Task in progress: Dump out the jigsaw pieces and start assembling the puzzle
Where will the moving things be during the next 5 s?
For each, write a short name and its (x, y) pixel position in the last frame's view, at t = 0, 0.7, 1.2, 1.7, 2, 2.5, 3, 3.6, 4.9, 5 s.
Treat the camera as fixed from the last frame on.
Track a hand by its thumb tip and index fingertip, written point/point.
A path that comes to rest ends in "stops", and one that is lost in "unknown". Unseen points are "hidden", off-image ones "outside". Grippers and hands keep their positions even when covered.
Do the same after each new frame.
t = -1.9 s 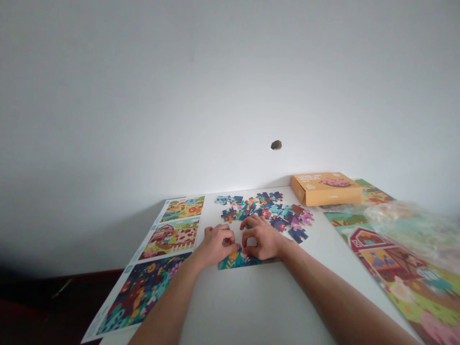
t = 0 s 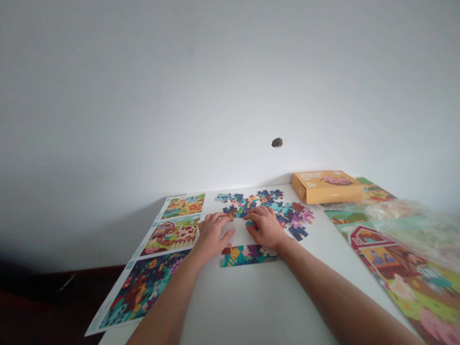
left hand: (232, 231)/(233, 223) (230, 230)/(233, 222) (235, 234)/(238, 227) (234, 231)/(238, 227) (235, 231)/(238, 228) (239, 232)/(241, 223) (233, 228)/(239, 214) (237, 233)/(240, 217) (233, 224)/(235, 222) (234, 225)/(235, 218)
right hand: (248, 228)/(244, 221) (251, 225)/(248, 220) (251, 226)/(249, 215) (256, 216)/(256, 214) (264, 206)/(265, 210) (250, 217)/(247, 221) (249, 225)/(243, 215) (246, 229)/(242, 208) (248, 221)/(245, 210) (246, 224)/(243, 213)

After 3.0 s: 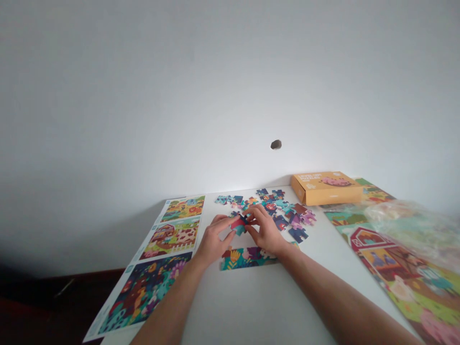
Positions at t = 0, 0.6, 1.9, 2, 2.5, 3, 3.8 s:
red and teal puzzle piece: (239, 224) (240, 228) (239, 224) (240, 225) (230, 240) (243, 229) (251, 224)
left hand: (233, 230)/(239, 216) (237, 235)/(240, 219) (233, 226)/(235, 224) (234, 227)/(235, 220) (229, 228)/(231, 229) (232, 225)/(235, 220) (225, 206)/(225, 200)
right hand: (249, 227)/(243, 217) (246, 231)/(242, 210) (248, 224)/(245, 212) (246, 226)/(243, 215) (246, 250)/(237, 223) (246, 226)/(249, 228) (253, 222)/(253, 219)

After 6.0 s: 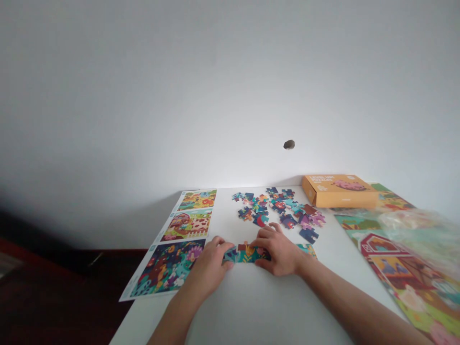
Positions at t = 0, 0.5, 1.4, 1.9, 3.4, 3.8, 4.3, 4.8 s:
assembled strip of puzzle pieces: (273, 254) (274, 258) (274, 259) (274, 261) (274, 261) (274, 261) (274, 261) (277, 271)
light blue patterned puzzle piece: (231, 256) (231, 262) (231, 248) (244, 246) (269, 219) stops
blue and maroon puzzle piece: (238, 197) (238, 197) (238, 197) (238, 197) (238, 197) (239, 197) (229, 212) (229, 238)
left hand: (229, 262)/(236, 248) (231, 261)/(230, 255) (225, 248)/(233, 236) (240, 243)/(244, 231) (248, 250)/(252, 243) (231, 217)/(238, 201) (227, 228)/(231, 213) (211, 260)/(226, 243)
right hand: (257, 265)/(251, 250) (259, 270)/(252, 254) (258, 270)/(251, 254) (253, 252)/(250, 248) (267, 241)/(261, 243) (261, 248)/(257, 249) (262, 248)/(258, 249) (260, 295)/(250, 266)

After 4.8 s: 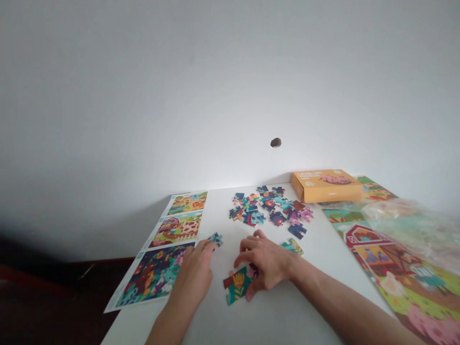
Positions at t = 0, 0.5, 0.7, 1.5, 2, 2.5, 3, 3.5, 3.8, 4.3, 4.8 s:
assembled strip of puzzle pieces: (262, 269) (264, 263) (266, 261) stops
blue and maroon puzzle piece: (216, 240) (218, 251) (219, 254) (215, 252) (233, 245) (233, 245) (228, 247) (222, 257) (222, 261) stops
left hand: (198, 264)/(215, 245) (212, 259)/(220, 242) (216, 263)/(222, 245) (217, 257)/(214, 245) (233, 245)/(233, 252) (228, 244)/(228, 252) (227, 245)/(222, 253) (220, 256)/(222, 251) (218, 261)/(223, 254) (226, 271)/(232, 257) (226, 271)/(233, 259)
right hand: (246, 295)/(237, 267) (243, 281)/(241, 257) (246, 279)/(242, 256) (242, 262)/(241, 252) (238, 253)/(248, 255) (243, 246)/(248, 252) (244, 247)/(250, 254) (246, 244)/(252, 251) (245, 249)/(250, 253) (244, 262)/(241, 253) (244, 262)/(241, 253)

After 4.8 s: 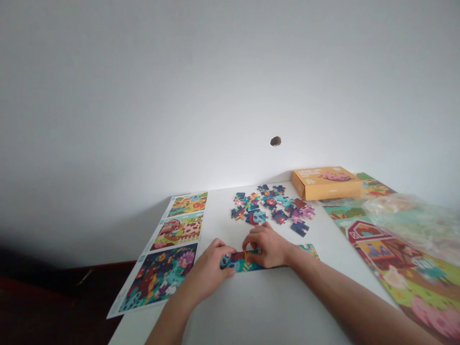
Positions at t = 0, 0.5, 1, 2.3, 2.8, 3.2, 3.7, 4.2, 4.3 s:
left hand: (231, 271)/(238, 258) (234, 270)/(237, 256) (235, 264)/(236, 254) (230, 254)/(227, 257) (232, 253)/(232, 252) (260, 274)/(267, 260) (264, 278)/(267, 258) (267, 280)/(268, 259) (268, 280)/(268, 259)
right hand: (249, 260)/(245, 252) (249, 260)/(246, 252) (250, 260)/(246, 252) (259, 224)/(262, 216) (258, 229)/(260, 213) (264, 224)/(263, 215) (264, 221)/(261, 219) (262, 225)/(258, 216) (261, 225)/(259, 211)

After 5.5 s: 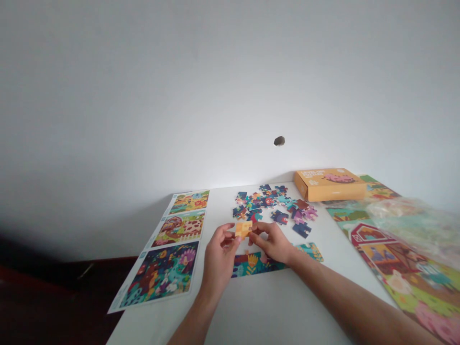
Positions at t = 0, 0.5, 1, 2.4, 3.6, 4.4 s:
light blue patterned puzzle piece: (244, 229) (249, 234) (246, 235) (245, 239) (220, 246) (220, 256)
left hand: (240, 235)/(236, 227) (240, 237)/(243, 231) (241, 235)/(240, 229) (243, 241)/(244, 233) (221, 241)/(220, 240) (224, 262)/(227, 250)
right hand: (249, 236)/(247, 238) (261, 236)/(247, 226) (251, 238)/(246, 223) (247, 241)/(247, 234) (254, 249)/(252, 244) (255, 249)/(251, 243)

